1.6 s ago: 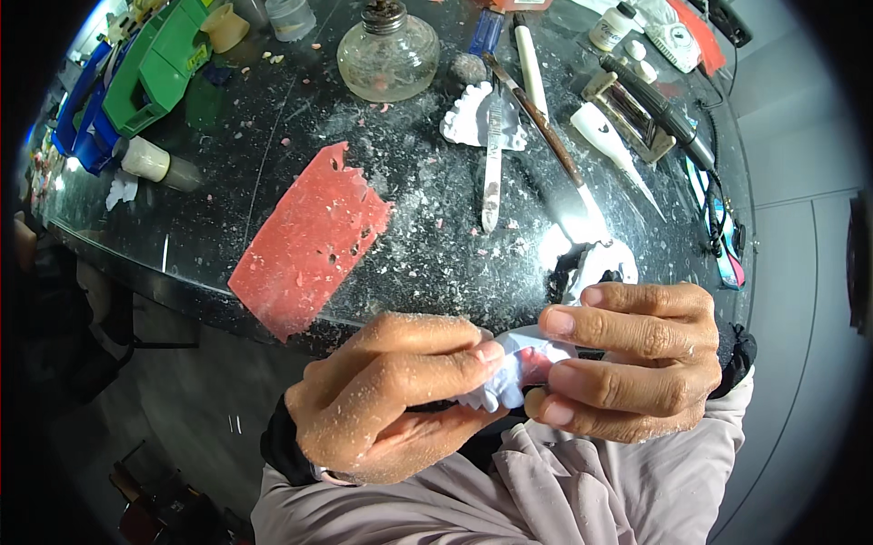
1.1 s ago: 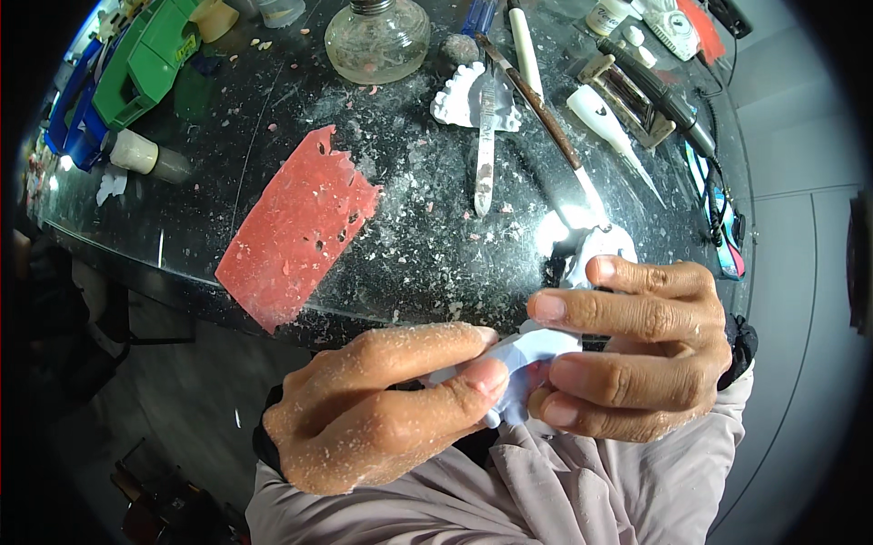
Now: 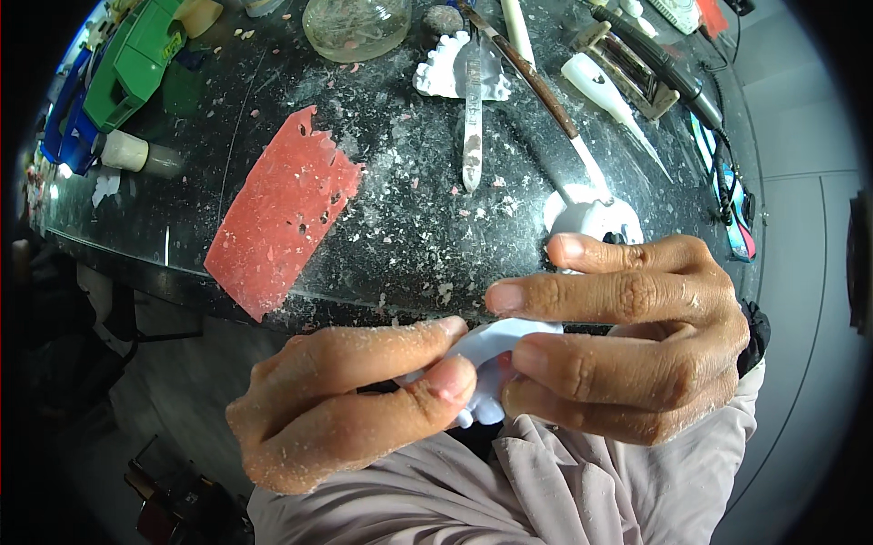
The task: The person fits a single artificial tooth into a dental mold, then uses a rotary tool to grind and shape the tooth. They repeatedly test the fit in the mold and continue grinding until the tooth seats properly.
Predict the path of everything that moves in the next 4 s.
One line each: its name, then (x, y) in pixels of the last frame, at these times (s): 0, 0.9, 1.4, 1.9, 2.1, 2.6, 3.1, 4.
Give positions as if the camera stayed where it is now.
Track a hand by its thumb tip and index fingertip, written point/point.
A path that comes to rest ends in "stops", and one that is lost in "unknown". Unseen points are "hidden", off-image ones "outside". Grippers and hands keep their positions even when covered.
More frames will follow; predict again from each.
light blue upper dental mold with pink wax: (488, 360) (476, 378) (470, 383) (473, 380) (471, 379) (476, 380) (488, 381) (487, 381)
ivory artificial tooth: hidden (485, 422) (488, 423) (491, 421) (490, 419) (489, 413) (508, 421) (504, 419)
left hand: (474, 375)/(464, 382) (427, 396)/(413, 377) (456, 404)/(456, 388) (454, 401)/(458, 386) (451, 381)/(445, 386) (458, 377)/(438, 383) (441, 380)/(429, 393) (469, 381)/(426, 386)
right hand: (507, 380)/(519, 402) (503, 436)/(529, 410) (477, 406)/(496, 394) (464, 407)/(490, 403) (439, 382)/(454, 383) (492, 407)/(519, 417) (489, 402)/(529, 419) (498, 398)/(540, 415)

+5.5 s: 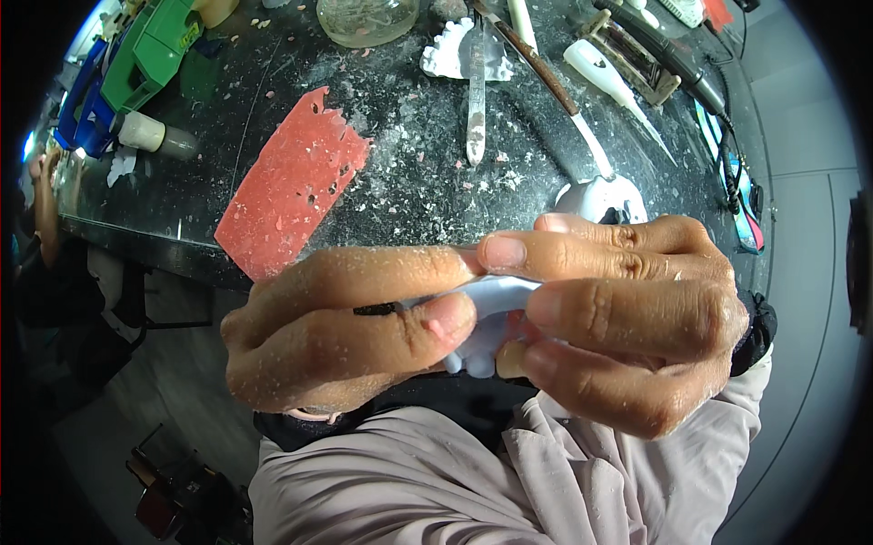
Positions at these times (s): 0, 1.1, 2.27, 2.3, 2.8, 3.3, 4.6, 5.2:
left hand: (467, 317)/(425, 315) (484, 345)/(421, 333) (480, 327)/(420, 330) (478, 329)/(418, 331) (475, 346)/(415, 333) (474, 339)/(420, 334) (459, 322)/(419, 335) (462, 320)/(420, 332)
right hand: (500, 322)/(535, 365) (506, 339)/(538, 370) (498, 348)/(522, 368) (497, 346)/(521, 369) (494, 349)/(524, 374) (500, 351)/(528, 366) (495, 346)/(527, 370) (504, 341)/(530, 369)

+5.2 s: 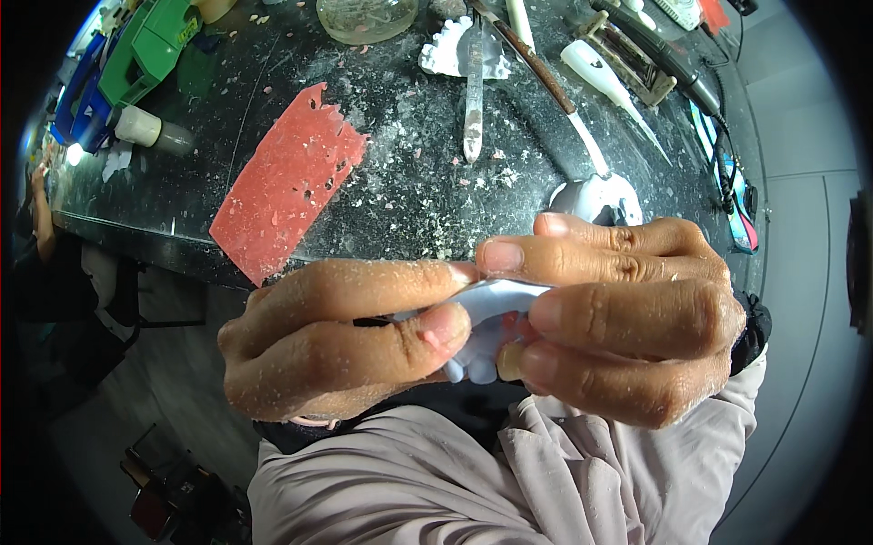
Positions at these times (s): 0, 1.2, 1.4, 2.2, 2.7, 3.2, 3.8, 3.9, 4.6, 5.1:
light blue upper dental mold with pink wax: (491, 320) (486, 330) (481, 336) (474, 317) (472, 315) (470, 316) (459, 311) (461, 312) (456, 270) (460, 266)
ivory artificial tooth: (509, 361) (502, 372) (485, 385) (475, 366) (472, 362) (472, 364) (457, 360) (458, 360) (489, 258) (502, 252)
left hand: (459, 315)/(416, 327) (466, 320)/(407, 322) (454, 349)/(421, 346) (461, 350)/(407, 311) (469, 347)/(406, 306) (461, 355)/(404, 309) (449, 352)/(398, 296) (449, 357)/(393, 292) (440, 307)/(423, 220) (465, 315)/(442, 228)
right hand: (501, 336)/(528, 364) (497, 347)/(554, 360) (502, 358)/(565, 353) (510, 344)/(562, 325) (507, 340)/(563, 318) (512, 341)/(562, 321) (511, 328)/(554, 320) (514, 332)/(557, 318) (484, 301)/(500, 226) (504, 271)/(508, 229)

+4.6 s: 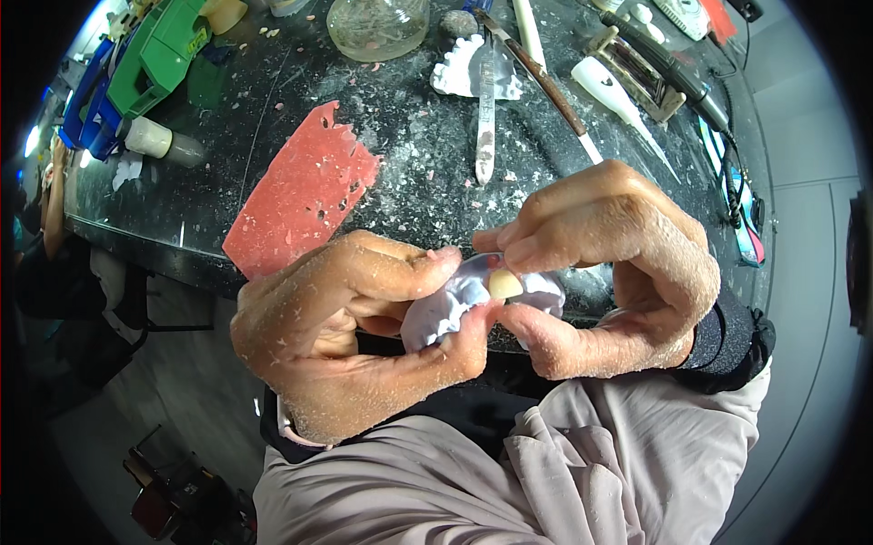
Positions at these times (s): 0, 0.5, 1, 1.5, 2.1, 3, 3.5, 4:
light blue upper dental mold with pink wax: (471, 293) (475, 290) (481, 280) (480, 276) (483, 279) (479, 270) (471, 313) (471, 323)
ivory artificial tooth: (503, 283) (515, 278) (514, 265) (513, 259) (511, 270) (480, 245) (486, 349) (482, 364)
left hand: (454, 325)/(440, 246) (477, 333)/(459, 254) (485, 307)/(457, 250) (497, 305)/(457, 257) (483, 299)/(447, 269) (457, 283)/(426, 258) (423, 332)/(426, 302) (442, 359)/(425, 315)
right hand: (497, 324)/(515, 254) (517, 295)/(522, 256) (524, 297)/(532, 253) (519, 291)/(532, 240) (512, 298)/(530, 257) (534, 297)/(519, 212) (506, 358)/(511, 255) (514, 353)/(521, 286)

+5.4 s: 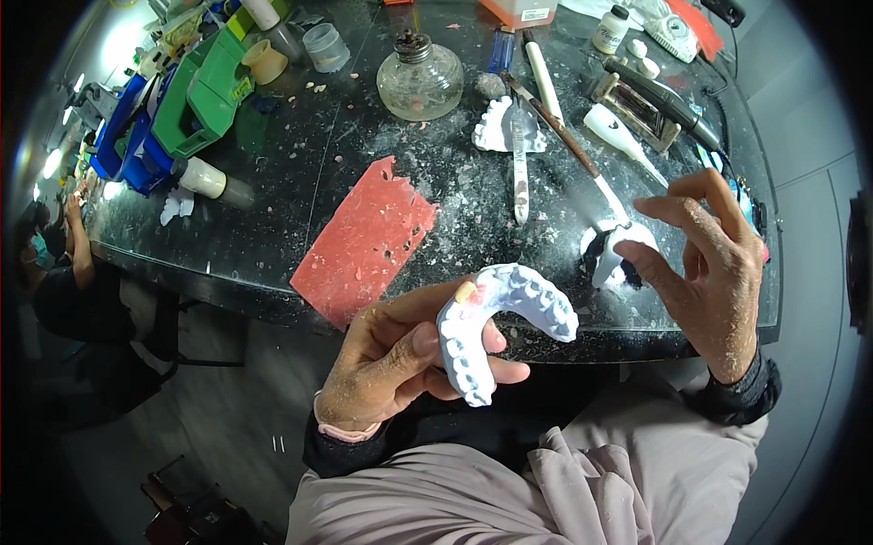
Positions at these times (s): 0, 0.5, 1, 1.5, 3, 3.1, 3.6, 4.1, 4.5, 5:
light blue upper dental mold with pink wax: (488, 302) (483, 308) (518, 308) (520, 319) (508, 385) (507, 383) (506, 389) (504, 378) (378, 196) (383, 196)
light blue lower dental mold: (618, 248) (613, 257) (593, 367) (563, 363) (538, 412) (536, 408) (536, 421) (529, 403) (356, 222) (364, 218)
ivory artificial tooth: (465, 292) (463, 301) (508, 310) (531, 330) (537, 378) (536, 376) (540, 383) (545, 363) (577, 302) (566, 297)
left hand: (417, 335)/(473, 271) (421, 341)/(472, 283) (466, 348)/(497, 277) (489, 362)/(502, 274) (521, 452)/(512, 349) (535, 456)/(520, 349) (535, 454)/(510, 363) (525, 427)/(534, 337) (373, 234)/(368, 165) (537, 320)/(537, 283)
right hand: (616, 278)/(636, 207) (596, 298)/(625, 228) (527, 435)/(613, 371) (505, 418)/(587, 327) (536, 433)/(641, 299) (553, 429)/(664, 278) (585, 432)/(707, 258) (564, 357)/(590, 208) (604, 291)/(621, 122) (598, 290)/(642, 132)

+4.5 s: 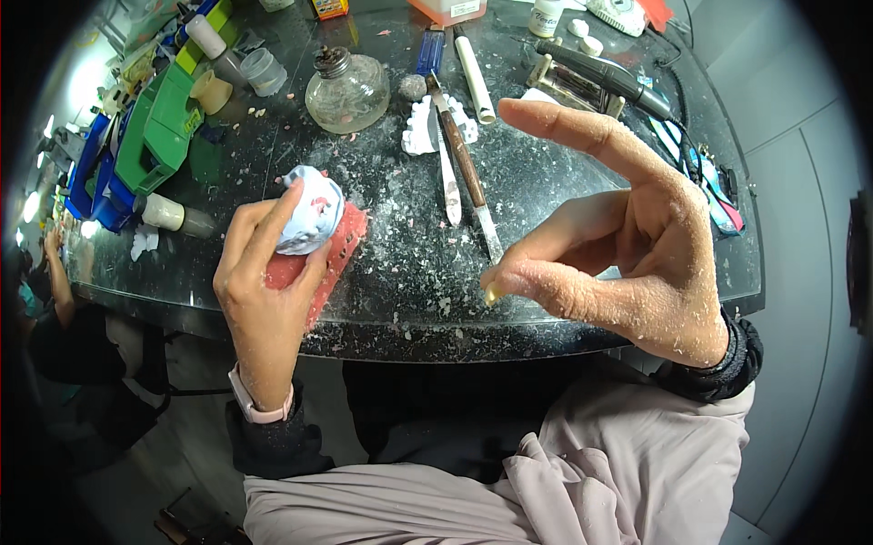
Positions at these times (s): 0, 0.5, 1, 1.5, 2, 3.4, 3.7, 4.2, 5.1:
ivory artificial tooth: (491, 293) (479, 288) (487, 284) (496, 280) (480, 284) (510, 307) (512, 309) (509, 307) (509, 318)
black rotary tool: (607, 76) (607, 76) (607, 76) (587, 68) (615, 203) (587, 263) (587, 269) (584, 267) (582, 274)
left hand: (317, 248)/(300, 183) (465, 315)/(454, 277) (528, 280)/(510, 254) (450, 299)/(458, 223) (494, 299)/(458, 269) (481, 336)/(413, 281) (484, 334)/(400, 282) (506, 324)/(398, 289) (497, 330)/(408, 294)
right hand: (516, 278)/(527, 98) (520, 277)/(530, 101) (542, 243)/(555, 114) (582, 84)/(573, 62) (553, 259)/(561, 185) (522, 343)/(585, 224) (525, 346)/(583, 229) (520, 355)/(582, 228) (521, 370)/(584, 237)

